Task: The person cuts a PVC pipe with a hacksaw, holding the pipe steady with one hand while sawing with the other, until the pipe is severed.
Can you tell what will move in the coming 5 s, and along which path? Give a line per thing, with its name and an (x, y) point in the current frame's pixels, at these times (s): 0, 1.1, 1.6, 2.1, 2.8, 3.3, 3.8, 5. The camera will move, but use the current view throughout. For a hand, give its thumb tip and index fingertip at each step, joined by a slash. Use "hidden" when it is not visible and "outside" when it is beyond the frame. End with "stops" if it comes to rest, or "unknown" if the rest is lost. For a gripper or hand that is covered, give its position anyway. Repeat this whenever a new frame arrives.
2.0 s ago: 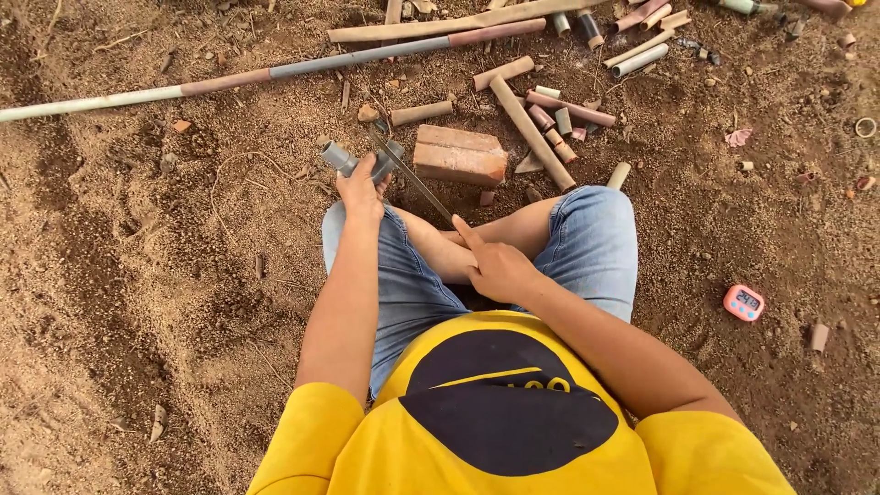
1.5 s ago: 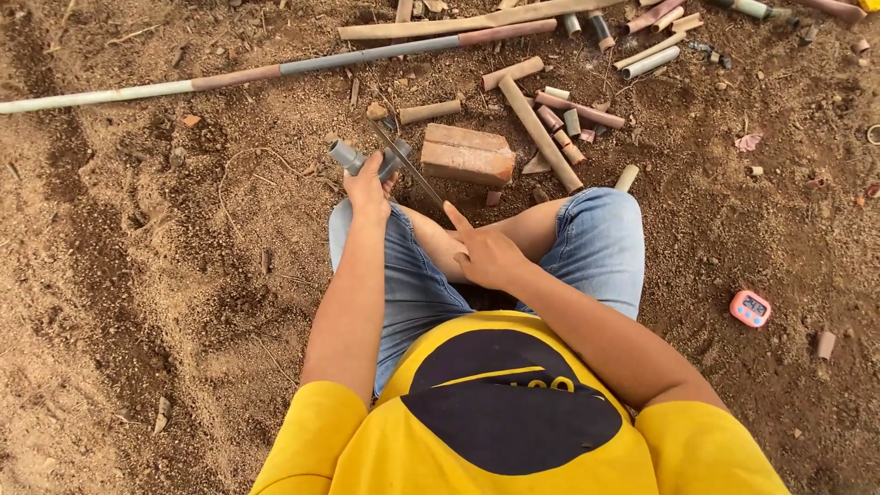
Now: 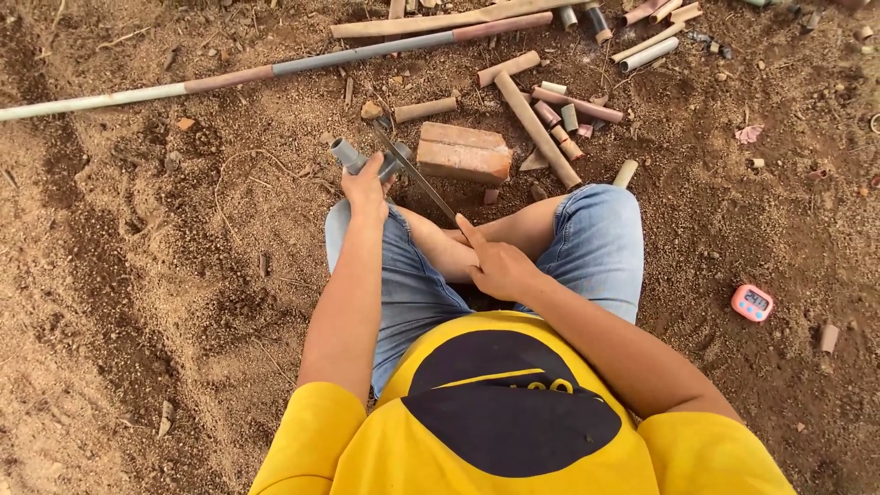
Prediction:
black-handled saw: (426, 187) (416, 177) (420, 171) (430, 185) (430, 187) (426, 186) (405, 155) (424, 180)
right hand: (473, 267)/(464, 217) (456, 254)/(445, 202) (461, 236)/(450, 194) (480, 258)/(467, 213) (480, 256)/(465, 219) (476, 261)/(461, 221) (447, 226)/(434, 186) (476, 258)/(455, 214)

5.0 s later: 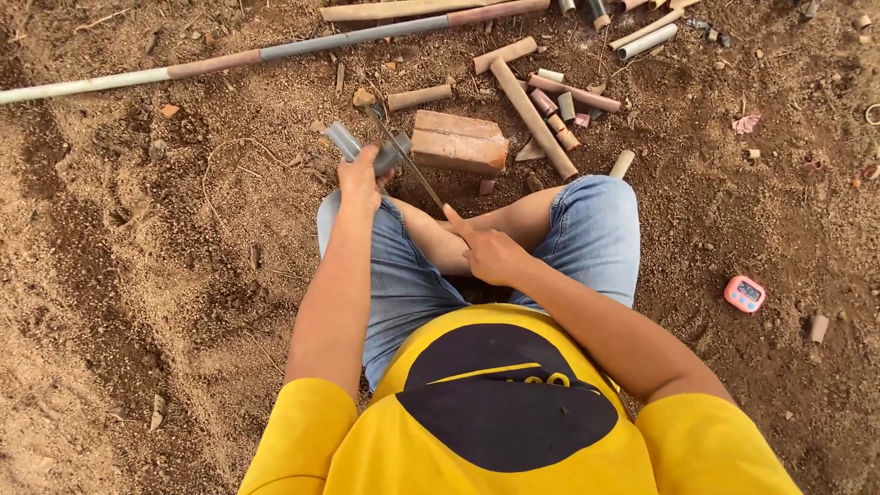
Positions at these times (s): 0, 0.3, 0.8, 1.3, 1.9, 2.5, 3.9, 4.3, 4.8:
gray PVC elbow pipe: (366, 154) (361, 153) (352, 138) (332, 122) (346, 134) (358, 154) (363, 157) (359, 158) (371, 161)
black-handled saw: (418, 172) (394, 146) (404, 147) (413, 151) (414, 164) (412, 177) (444, 166) (499, 174) (457, 158)
left hand: (377, 138)/(364, 148) (372, 135)/(361, 147) (366, 125)/(346, 128) (348, 105)/(332, 113) (356, 121)/(342, 130) (367, 137)/(358, 147) (373, 137)/(353, 150) (356, 137)/(358, 154) (383, 149)/(361, 147)
right hand: (470, 252)/(449, 207) (440, 222)/(424, 179) (450, 220)/(429, 169) (466, 230)/(445, 185) (467, 245)/(449, 199) (459, 254)/(445, 208) (477, 228)/(472, 179) (520, 234)/(518, 198) (473, 236)/(485, 191)

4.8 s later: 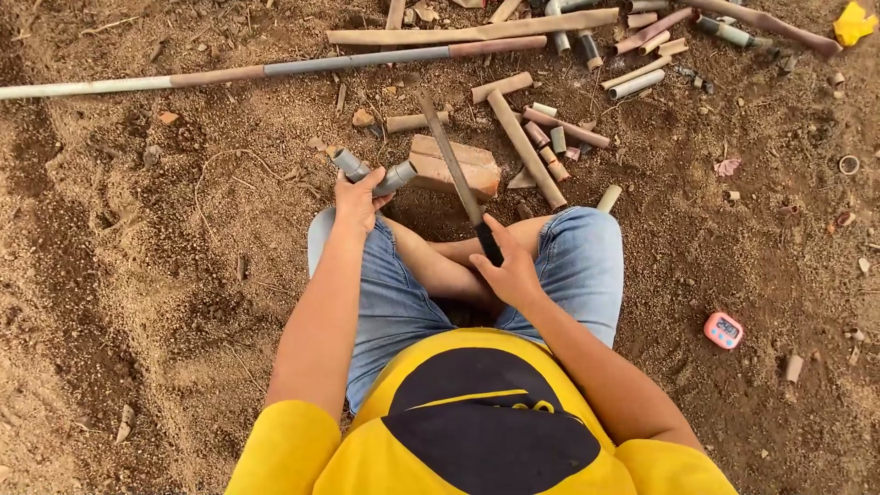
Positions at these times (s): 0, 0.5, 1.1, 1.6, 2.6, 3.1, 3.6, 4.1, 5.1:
gray PVC elbow pipe: (371, 177) (370, 173) (384, 174) (405, 204) (373, 176) (371, 182) (370, 177) (370, 181) (363, 171)
black-handled saw: (458, 179) (420, 200) (400, 117) (399, 119) (398, 196) (379, 170) (384, 179) (386, 180) (400, 202)
left hand: (384, 166)/(362, 164) (380, 165)/(364, 166) (371, 155)/(362, 140) (417, 217)/(405, 197) (377, 198)/(369, 180) (366, 196)/(362, 187) (369, 198)/(354, 191) (369, 201)/(356, 186) (373, 192)/(357, 174)
right hand: (471, 256)/(484, 212) (458, 266)/(457, 234) (410, 199)/(432, 174) (421, 177)/(432, 168) (451, 263)/(431, 228) (427, 232)/(414, 196) (425, 236)/(408, 188) (431, 255)/(418, 206) (449, 285)/(438, 238)

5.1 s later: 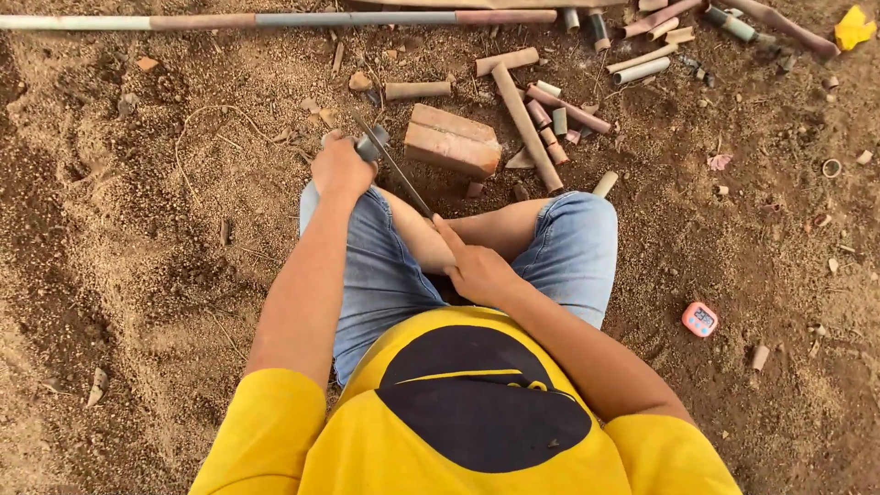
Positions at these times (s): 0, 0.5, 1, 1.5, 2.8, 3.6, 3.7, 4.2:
black-handled saw: (403, 179) (394, 157) (387, 153) (397, 170) (404, 178) (392, 155) (388, 151) (398, 143)
right hand: (450, 267)/(440, 218) (432, 250)/(426, 194) (423, 237)/(419, 181) (441, 266)/(431, 207) (448, 267)/(436, 214) (432, 225)/(423, 181) (424, 221)/(417, 175) (434, 223)/(427, 172)

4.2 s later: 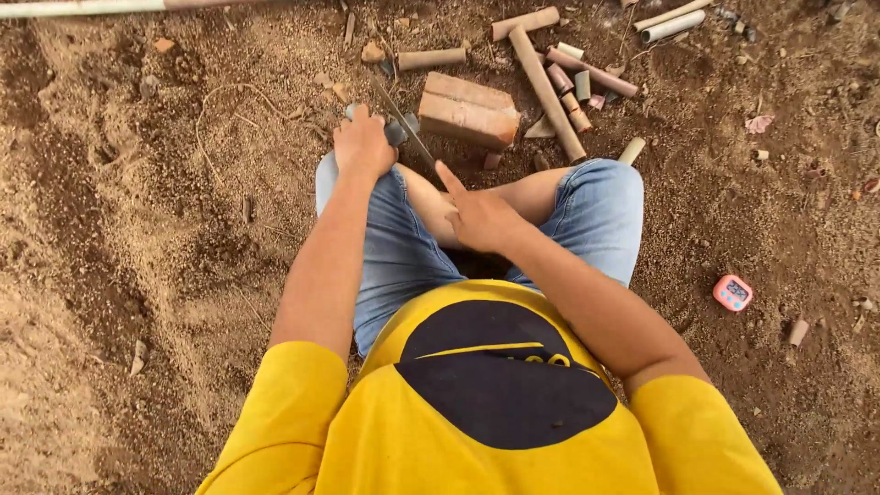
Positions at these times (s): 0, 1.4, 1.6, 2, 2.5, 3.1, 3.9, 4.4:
gray PVC elbow pipe: (389, 131) (370, 108) (366, 111) (380, 128) (378, 136) (373, 139) (376, 144) (378, 148)
black-handled saw: (413, 135) (398, 107) (401, 122) (405, 132) (421, 171) (415, 175) (440, 180) (467, 156)
left hand: (382, 148)/(376, 130) (371, 131)/(355, 112) (370, 133)/(353, 115) (378, 152)/(365, 132) (377, 150)/(369, 139) (367, 153)/(367, 141) (386, 163)/(370, 146) (383, 165)/(372, 146)
right hand: (452, 215)/(443, 164) (440, 194)/(430, 136) (448, 214)/(438, 158) (447, 214)/(438, 162) (461, 247)/(455, 197) (453, 269)/(450, 211) (475, 253)/(471, 205) (489, 230)/(496, 183)

